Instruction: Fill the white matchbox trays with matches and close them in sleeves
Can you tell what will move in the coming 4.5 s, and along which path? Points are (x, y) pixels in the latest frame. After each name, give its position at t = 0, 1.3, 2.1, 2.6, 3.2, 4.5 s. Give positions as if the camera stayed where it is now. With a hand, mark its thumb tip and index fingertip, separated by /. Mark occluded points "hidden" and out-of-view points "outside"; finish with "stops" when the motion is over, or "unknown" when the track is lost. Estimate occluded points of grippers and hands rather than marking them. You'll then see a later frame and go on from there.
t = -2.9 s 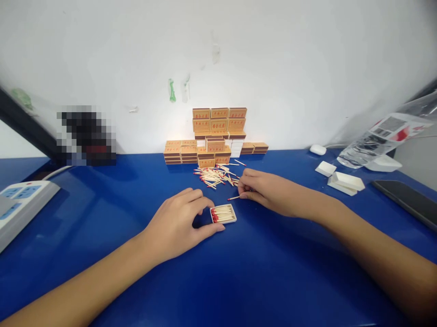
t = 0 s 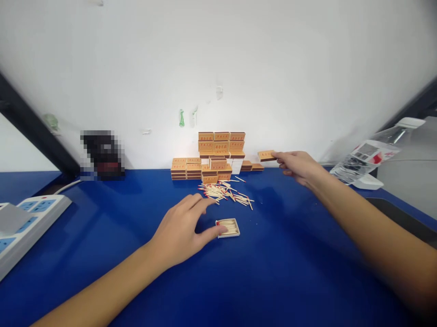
white matchbox tray: (227, 228) (242, 227) (243, 208) (241, 202) (241, 201) hidden
left hand: (225, 229)/(218, 203) (215, 210)/(210, 195) (217, 214)/(216, 198) (216, 209)/(215, 196) (216, 208)/(215, 195) (224, 213)/(219, 195)

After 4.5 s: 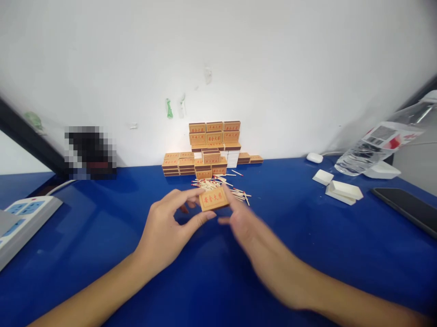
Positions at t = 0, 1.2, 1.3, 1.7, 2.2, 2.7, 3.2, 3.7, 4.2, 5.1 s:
orange matchbox sleeve: (214, 200) (184, 150) stops
white matchbox tray: (323, 177) (323, 177) (323, 177) (323, 177) (323, 175) (242, 204) (219, 222) (217, 220) (218, 221) (220, 225)
small bunch of matches: hidden hidden hidden hidden hidden (235, 193) (235, 193) (235, 193) (237, 193) (220, 225)
left hand: (211, 212)/(206, 191) (183, 154)/(180, 149) (182, 162)/(180, 161) (182, 190)/(182, 192) (189, 201)/(190, 202) (207, 222)/(203, 207) (213, 235)/(211, 222) (210, 229)/(210, 216) (211, 231)/(211, 217) (213, 234)/(212, 221)
right hand: (234, 208)/(233, 177) (249, 183)/(246, 188) (257, 173)/(255, 178) (255, 149)/(258, 156) (321, 174)/(324, 167) (240, 201)/(241, 185) (243, 197)/(255, 200) (244, 193)/(245, 196) (238, 192)/(245, 198) (223, 221)/(224, 219)

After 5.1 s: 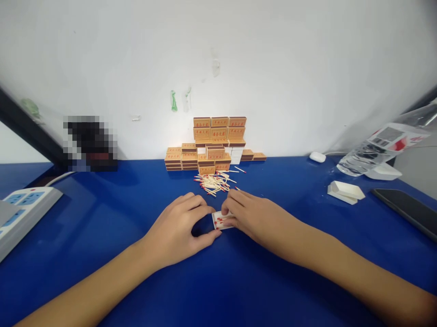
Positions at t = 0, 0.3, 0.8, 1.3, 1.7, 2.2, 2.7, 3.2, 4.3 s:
left hand: (217, 228)/(216, 216) (217, 229)/(216, 215) (217, 227)/(219, 213) (216, 229)/(218, 213) (217, 230)/(219, 216) (216, 228)/(217, 214) (216, 226)/(213, 214) (217, 229)/(213, 216) (237, 245)/(219, 218)
right hand: (226, 217)/(228, 215) (238, 215)/(241, 215) (233, 216)/(234, 218) (227, 221)/(228, 222) (225, 221)/(227, 224) (235, 209)/(236, 217) (240, 203)/(245, 205) (239, 197)/(244, 203) (247, 201)/(249, 201)

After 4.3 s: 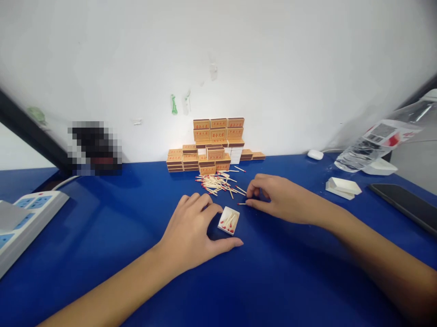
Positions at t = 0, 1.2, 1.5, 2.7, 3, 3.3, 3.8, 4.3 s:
red-tipped match: hidden hidden hidden hidden hidden (231, 190) (234, 207) (228, 222)
left hand: (239, 242)/(221, 217) (224, 228)/(219, 216) (226, 232)/(222, 219) (225, 230)/(218, 220) (228, 235)/(216, 220) stops
right hand: (248, 200)/(250, 200) (239, 203)/(240, 209) (247, 188)/(249, 188) (229, 220)/(232, 224) (234, 189)/(241, 191) (234, 193)/(239, 196) (239, 208)/(247, 212) (229, 225)/(232, 227)

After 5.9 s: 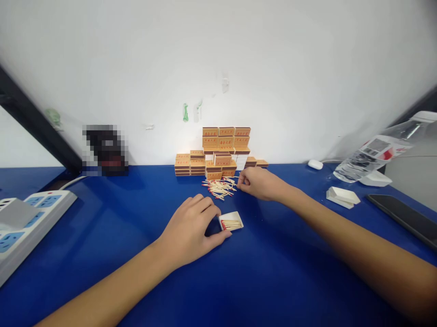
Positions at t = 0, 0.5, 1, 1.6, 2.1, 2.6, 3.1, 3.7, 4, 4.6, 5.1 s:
left hand: (229, 231)/(220, 220) (228, 229)/(220, 220) (229, 231)/(221, 218) (226, 225)/(219, 216) (228, 226)/(221, 217) (226, 223)/(218, 215) (225, 223)/(218, 214) (227, 224)/(220, 217) (235, 238)/(218, 222) (233, 237)/(221, 229) (233, 237)/(222, 218)
right hand: (241, 186)/(242, 188) (235, 217)/(239, 222) (236, 182)/(235, 186) (239, 185)/(241, 188) (243, 179)/(240, 177) (246, 181)/(247, 183) (238, 216)/(239, 218) (243, 176)/(245, 179) (242, 177)/(252, 184) (229, 209)/(241, 221) (237, 210)/(246, 220)

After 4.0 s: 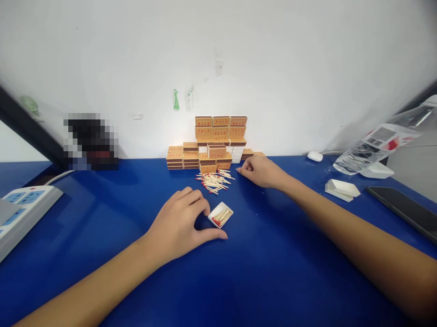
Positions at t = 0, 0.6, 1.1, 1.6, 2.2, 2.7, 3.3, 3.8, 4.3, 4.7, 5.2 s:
red-tipped match: hidden hidden hidden (226, 178) (239, 186) (224, 218) hidden hidden hidden hidden hidden
left hand: (227, 236)/(209, 219) (224, 235)/(212, 227) (225, 235)/(214, 215) (217, 227)/(210, 217) (219, 228)/(212, 218) (219, 232)/(215, 219) (217, 230)/(213, 218) (219, 229)/(215, 217) (219, 231)/(214, 218) (222, 229)/(217, 216) (217, 223)/(213, 213)
right hand: (238, 172)/(248, 178) (222, 206)/(233, 218) (230, 207)/(239, 217) (226, 178)/(229, 179) (244, 190)/(248, 192) (229, 224)/(230, 221) (226, 220)/(231, 222) (230, 218)/(235, 222) (228, 203)/(231, 207) (234, 175)/(236, 178) (225, 192)/(227, 195)

